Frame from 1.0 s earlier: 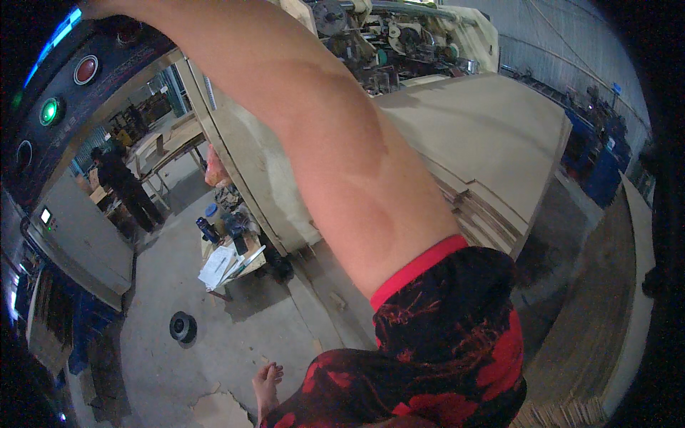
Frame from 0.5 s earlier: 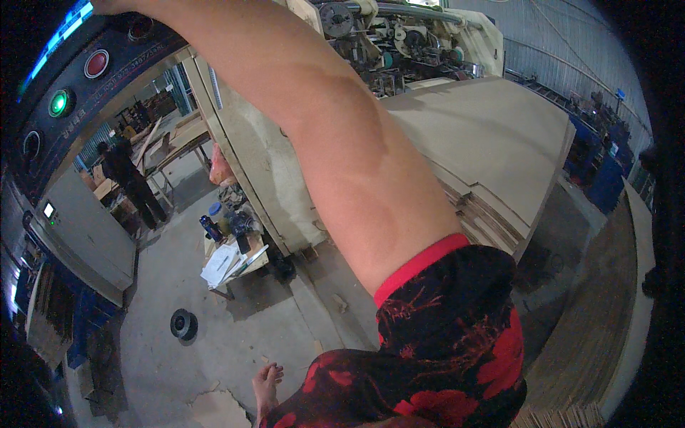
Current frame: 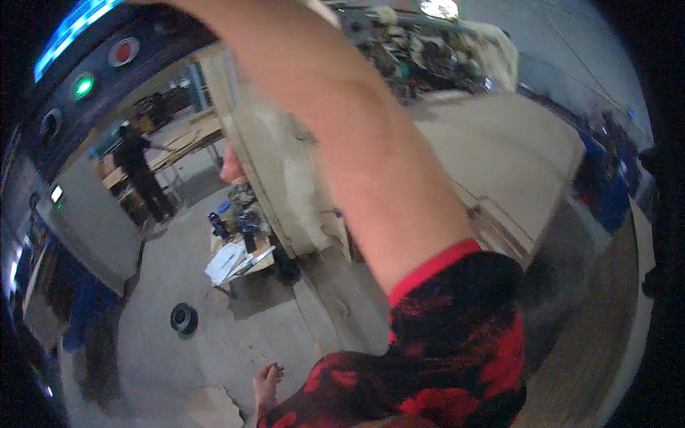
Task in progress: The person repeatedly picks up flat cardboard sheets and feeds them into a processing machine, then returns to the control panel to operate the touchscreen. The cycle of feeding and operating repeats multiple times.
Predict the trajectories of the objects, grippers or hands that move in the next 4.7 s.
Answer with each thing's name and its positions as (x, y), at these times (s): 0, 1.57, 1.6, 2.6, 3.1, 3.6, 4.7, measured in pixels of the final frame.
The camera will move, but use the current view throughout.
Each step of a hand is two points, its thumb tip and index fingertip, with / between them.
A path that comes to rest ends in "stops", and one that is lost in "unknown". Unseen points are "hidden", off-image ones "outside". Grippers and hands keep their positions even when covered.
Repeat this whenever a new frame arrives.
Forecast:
large flat cardboard box sheet with blue print: (501, 152) (501, 152) (501, 152) (520, 155) (550, 138) (544, 133) (550, 127)
left hand: (275, 366)/(279, 364) (421, 291)/(420, 283) (426, 282)/(424, 273) (420, 186)/(400, 191) (489, 225)/(470, 233) (598, 225)/(594, 233) (575, 153)/(569, 144)

